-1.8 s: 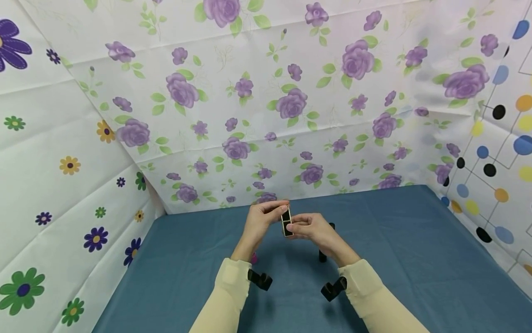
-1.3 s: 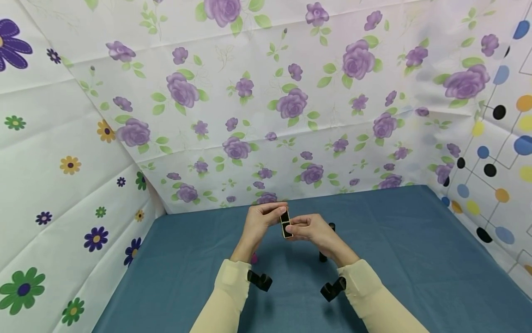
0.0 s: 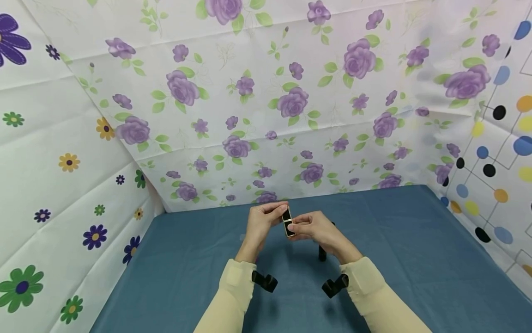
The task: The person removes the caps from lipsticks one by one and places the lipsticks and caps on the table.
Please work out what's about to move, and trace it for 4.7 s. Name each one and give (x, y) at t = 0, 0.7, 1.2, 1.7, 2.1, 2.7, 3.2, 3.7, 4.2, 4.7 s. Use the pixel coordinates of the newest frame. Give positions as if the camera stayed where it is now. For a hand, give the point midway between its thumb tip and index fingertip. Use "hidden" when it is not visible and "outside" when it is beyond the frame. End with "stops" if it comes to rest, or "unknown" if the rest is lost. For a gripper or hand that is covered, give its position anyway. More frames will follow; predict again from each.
square black and gold lipstick: (289, 228) (290, 233) (289, 224) (285, 223) (282, 230) (281, 236) (281, 237) stops
square black and gold cap: (286, 215) (275, 204) (272, 208) (270, 216) (267, 225) (268, 230) (269, 234) (269, 237) stops
left hand: (283, 202) (272, 193) (272, 198) (271, 208) (271, 217) (272, 226) (271, 233) stops
right hand: (284, 222) (285, 227) (284, 219) (281, 220) (278, 227) (277, 231) (277, 233) stops

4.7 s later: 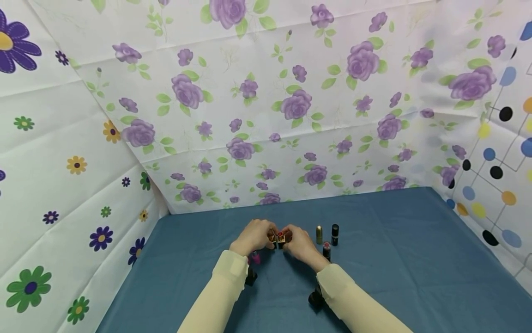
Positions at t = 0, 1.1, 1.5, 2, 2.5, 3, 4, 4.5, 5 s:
dark translucent lipstick cap: (327, 246) (327, 246) (327, 246) (327, 246) (327, 246) (327, 246) (326, 246) (324, 247) (317, 236)
left hand: (273, 238) (275, 231) (278, 218) (283, 210) (305, 221) (319, 233) (328, 244) (323, 239) (314, 225)
right hand: (278, 238) (280, 231) (283, 219) (295, 212) (316, 212) (330, 226) (330, 242) (325, 247) (313, 244)

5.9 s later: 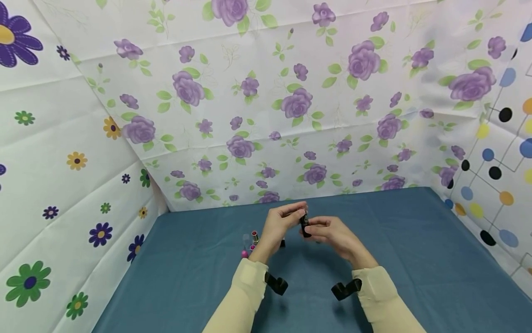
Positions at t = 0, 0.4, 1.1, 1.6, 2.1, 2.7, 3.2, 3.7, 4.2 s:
round black lipstick with red tip: (305, 229) (302, 227) (301, 234) (301, 234) (302, 234) (303, 233) (303, 224) (298, 228) (290, 238)
dark translucent lipstick cap: (303, 217) (300, 215) (298, 221) (298, 222) (298, 222) (282, 212) (283, 217) (278, 232) hidden
left hand: (301, 205) (296, 203) (293, 208) (292, 209) (291, 209) (276, 200) (281, 205) (280, 220) (277, 237)
right hand: (300, 224) (296, 222) (296, 228) (297, 230) (297, 229) (299, 232) (298, 222) (292, 228) (284, 237)

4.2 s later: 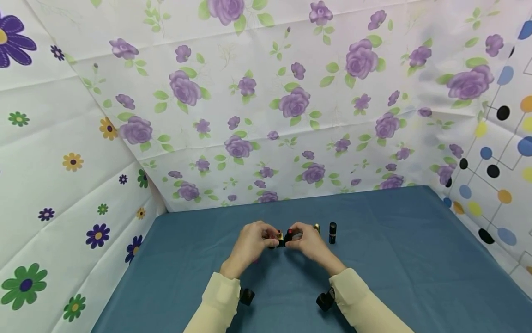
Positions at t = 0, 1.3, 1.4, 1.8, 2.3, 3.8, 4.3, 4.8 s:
round black lipstick with red tip: (288, 238) (281, 249) stops
left hand: (276, 237) (273, 248) (273, 248) (273, 241) (279, 218) (311, 215) (316, 220) (316, 224)
right hand: (282, 237) (277, 249) (277, 249) (284, 243) (290, 226) (321, 211) (323, 210) (320, 215)

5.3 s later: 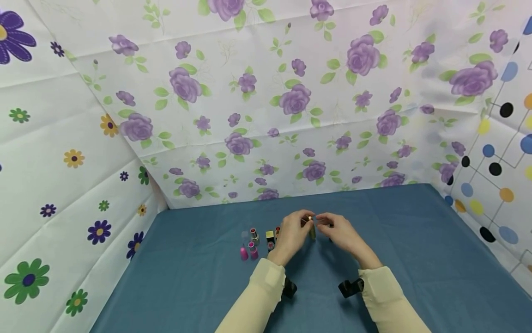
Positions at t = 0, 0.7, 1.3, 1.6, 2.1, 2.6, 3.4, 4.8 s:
slim gold lipstick: (313, 232) (310, 228) (307, 228) (306, 228) (302, 219) (303, 231) (305, 220) (304, 232)
rounded gold lipstick cap: (311, 221) (307, 214) (303, 213) (303, 213) (299, 204) (288, 204) (293, 221) (296, 232)
left hand: (310, 216) (307, 208) (304, 204) (302, 205) (298, 196) (286, 195) (295, 220) (297, 231)
right hand: (312, 220) (306, 223) (300, 221) (298, 222) (295, 213) (297, 230) (299, 222) (298, 231)

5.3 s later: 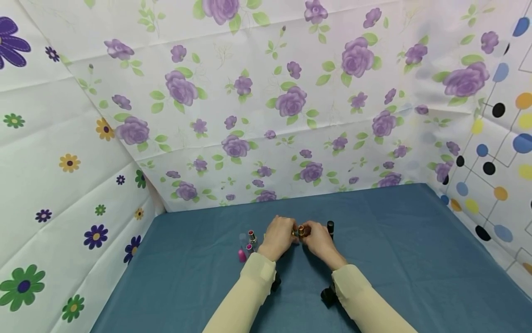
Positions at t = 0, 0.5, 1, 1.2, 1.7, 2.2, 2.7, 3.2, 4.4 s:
black lipstick with silver band: hidden hidden (329, 233) (329, 233) (329, 233) (329, 233) (329, 233) (330, 231) (320, 228)
left hand: (295, 233) (295, 232) (301, 212) (305, 206) (315, 208) (325, 212) (332, 218) (331, 221) (318, 209)
right hand: (296, 232) (300, 227) (307, 207) (314, 199) (328, 194) (337, 206) (332, 225) (325, 233) (313, 226)

